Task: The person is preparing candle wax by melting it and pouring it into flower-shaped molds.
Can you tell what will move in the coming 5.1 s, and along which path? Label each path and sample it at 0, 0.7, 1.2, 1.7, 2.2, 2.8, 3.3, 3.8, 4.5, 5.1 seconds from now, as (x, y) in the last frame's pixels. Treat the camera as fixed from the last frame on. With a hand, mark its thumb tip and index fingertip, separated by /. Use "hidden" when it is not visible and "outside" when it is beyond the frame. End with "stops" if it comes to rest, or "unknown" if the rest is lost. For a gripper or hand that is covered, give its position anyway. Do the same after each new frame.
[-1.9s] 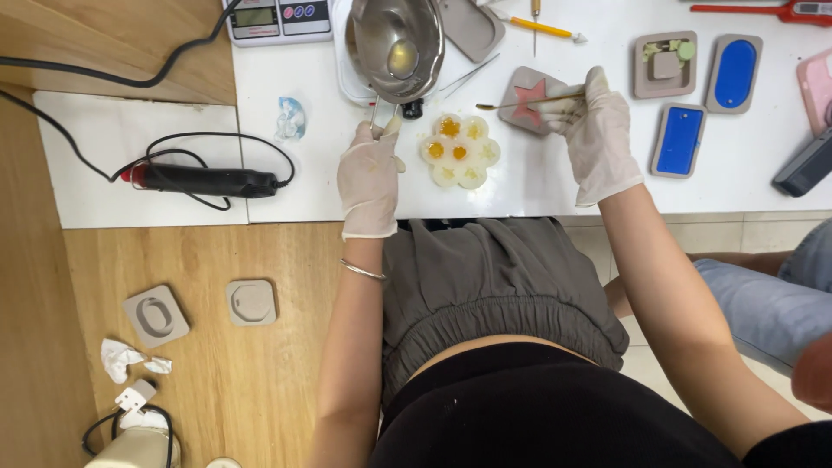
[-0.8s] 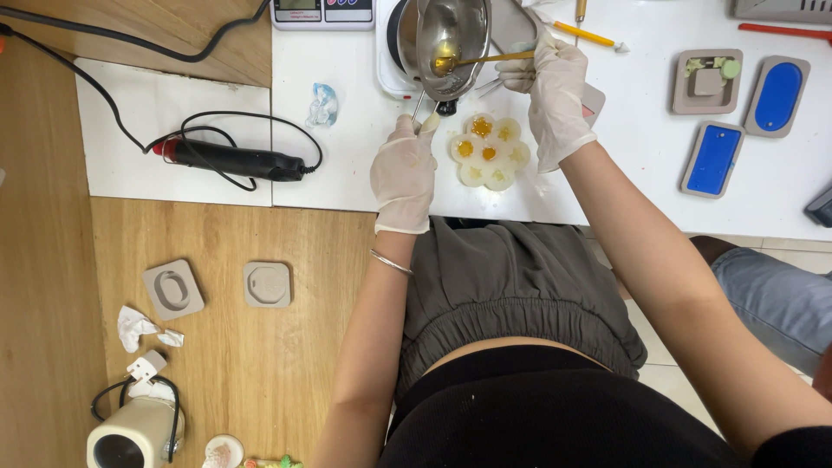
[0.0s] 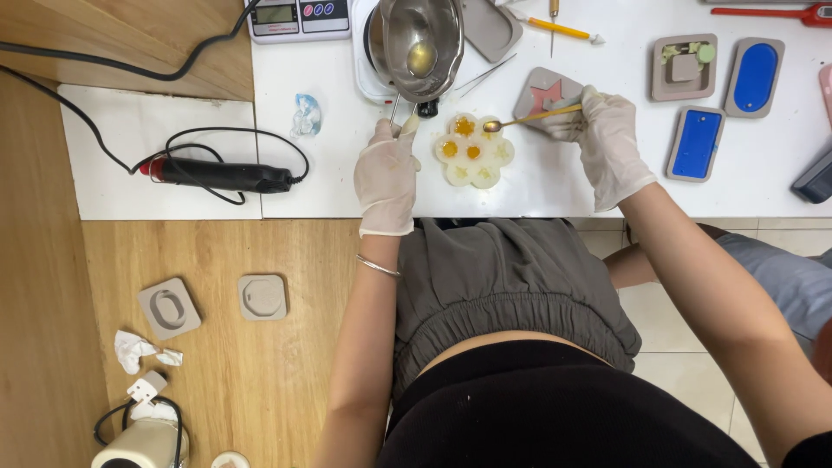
steel melting pot with wire handle: (420, 45) outside outside (437, 1) (431, 6) (416, 36) (417, 37) (421, 41) (417, 50) (420, 48)
small gold spoon: (536, 117) (528, 13) (492, 30) (492, 30) (485, 40) (447, 45) (467, 53) (469, 58) (520, 98) (521, 99)
left hand: (408, 132)/(403, 137) (466, 92)/(462, 105) (444, 90)/(437, 113) (435, 93)/(432, 114) (423, 108)/(419, 118) (411, 127)/(409, 136) (412, 122)/(408, 133) (416, 119)/(406, 132) (415, 128)/(407, 135) (412, 127)/(406, 133)
right hand: (588, 82)/(564, 103) (520, 24)/(528, 10) outside outside (480, 109)/(523, 30) (476, 5)/(469, 4) (517, 24)/(498, 31) (520, 34)/(502, 39) (581, 76)/(556, 84) (565, 93)/(551, 87)

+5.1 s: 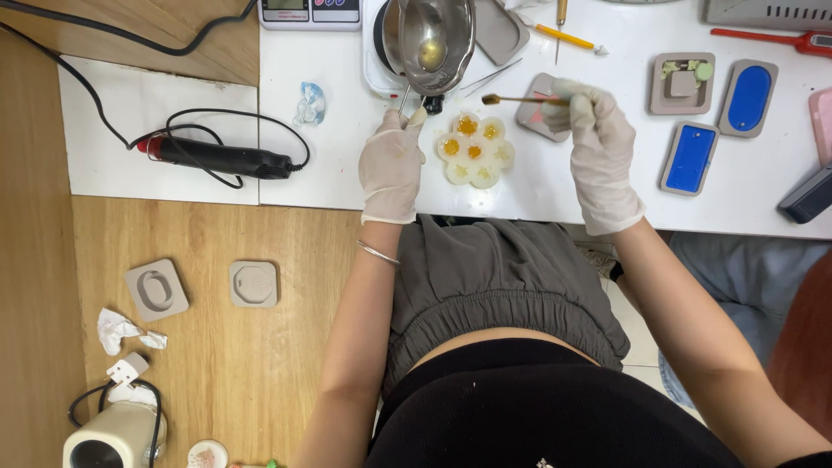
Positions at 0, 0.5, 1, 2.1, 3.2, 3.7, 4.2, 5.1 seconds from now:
small gold spoon: (530, 100) (479, 51) (480, 57) (482, 63) (541, 131) (485, 59) (483, 64) (530, 101)
right hand: (576, 97)/(561, 89) (529, 37)/(512, 37) (531, 38)/(514, 44) (532, 49)/(515, 52) (566, 129)/(556, 122) (535, 49)/(515, 48) (532, 54)/(515, 55) (586, 88)/(570, 93)

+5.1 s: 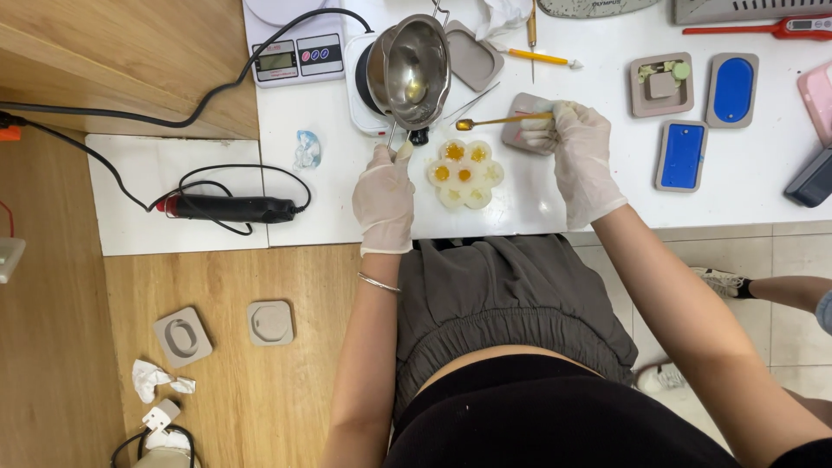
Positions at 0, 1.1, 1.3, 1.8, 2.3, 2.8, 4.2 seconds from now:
small gold spoon: (508, 120) (462, 76) (460, 80) (457, 89) (492, 105) (521, 138) (492, 101)
left hand: (403, 166)/(395, 162) (398, 159)/(392, 161) (400, 156)/(390, 161) (401, 148)/(391, 157) stops
right hand: (560, 101)/(546, 107) (504, 65)/(489, 65) (505, 68)/(489, 73) (504, 70)/(489, 78) (545, 88)/(523, 94) (542, 139)/(534, 131) (546, 84)/(523, 93)

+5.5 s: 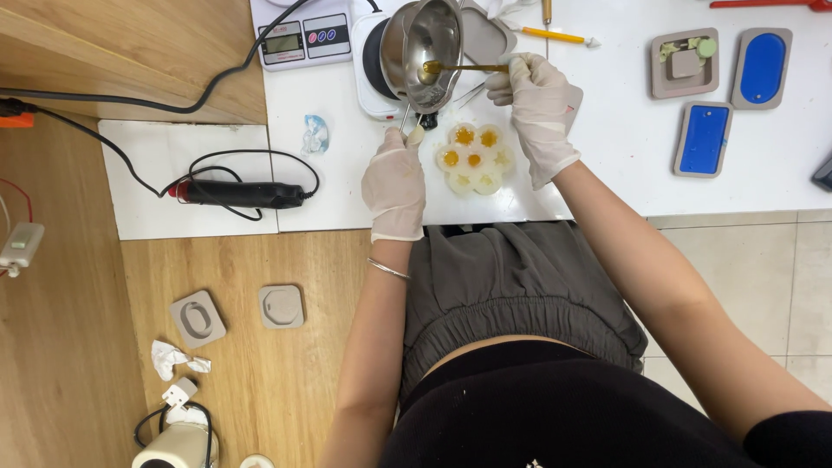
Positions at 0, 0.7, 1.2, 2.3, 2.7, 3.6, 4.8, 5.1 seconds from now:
small gold spoon: (473, 68) (477, 87) (535, 129) (468, 74) (465, 85) (473, 93) (514, 149) (516, 122)
right hand: (516, 56)/(502, 62) (526, 69)/(509, 79) (582, 116)/(562, 122) (511, 64)/(497, 71) (510, 72)/(499, 79) (526, 73)/(508, 84) (535, 166)/(525, 151) (554, 131)/(546, 118)

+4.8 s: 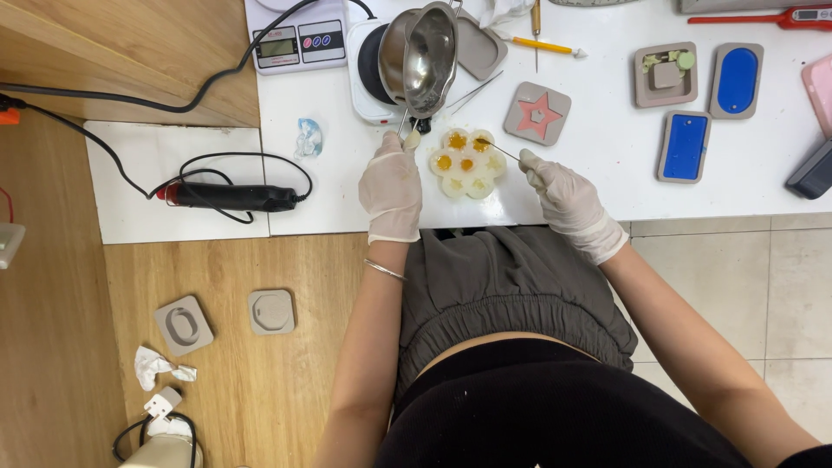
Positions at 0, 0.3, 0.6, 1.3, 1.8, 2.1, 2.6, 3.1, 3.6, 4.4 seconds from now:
steel melting pot with wire handle: (420, 58) (420, 60) (422, 60) (422, 64) (404, 60) (382, 53) (379, 53) (378, 61) stops
small gold spoon: (510, 155) (512, 128) (469, 62) (460, 98) (503, 120) (524, 140) (509, 159) (525, 94) (424, 66) (409, 78)
left hand: (409, 143)/(399, 144) (409, 144)/(400, 147) (410, 147)/(400, 147) (411, 149)/(401, 145) (405, 147)/(405, 154) (397, 124)/(402, 141) (391, 115)/(383, 130) (441, 190)/(436, 184) (475, 217)/(433, 176) (484, 215)/(438, 132)
right hand: (530, 172)/(521, 157) (550, 138)/(542, 125) (512, 63)/(498, 55) (504, 89)/(494, 98) (556, 109)/(536, 117) (565, 140)/(552, 136) (538, 181)/(523, 162) (579, 105)/(562, 90) (457, 53)/(449, 52) (505, 153)/(502, 154)

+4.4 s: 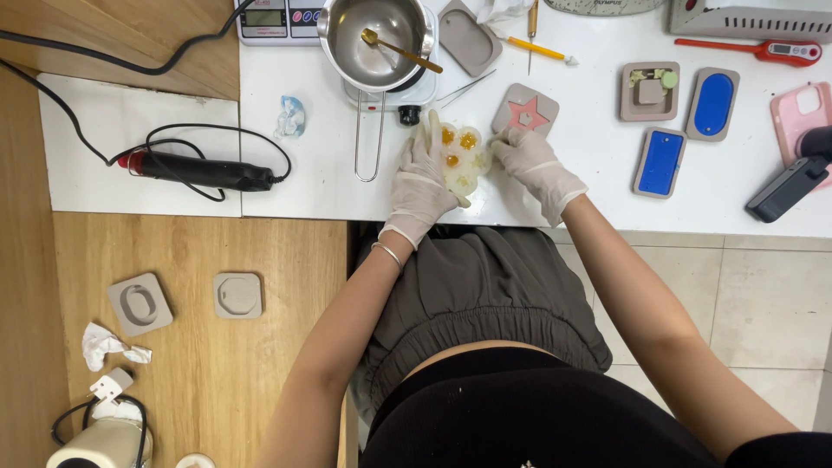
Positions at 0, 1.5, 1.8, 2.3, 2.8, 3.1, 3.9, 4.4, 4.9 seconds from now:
translucent flower-shaped silicone mold: (455, 159) (452, 163) (451, 161) (454, 161) (454, 164) (457, 164) (464, 165) (488, 174) (514, 175)
left hand: (467, 207)/(427, 117) (454, 190)/(426, 126) (454, 191)/(430, 137) (453, 186)/(430, 131) (454, 189)/(436, 135) (464, 199)/(429, 131) (466, 195)/(437, 141) (488, 205)/(462, 152) (512, 207)/(490, 150)
right hand: (494, 145)/(489, 146) (495, 157)/(488, 155) (497, 158)/(485, 156) (496, 167)/(486, 156) (498, 174)/(489, 161) (494, 172)/(492, 154) (496, 169)/(498, 160) (522, 180)/(524, 170) (548, 175)/(548, 167)

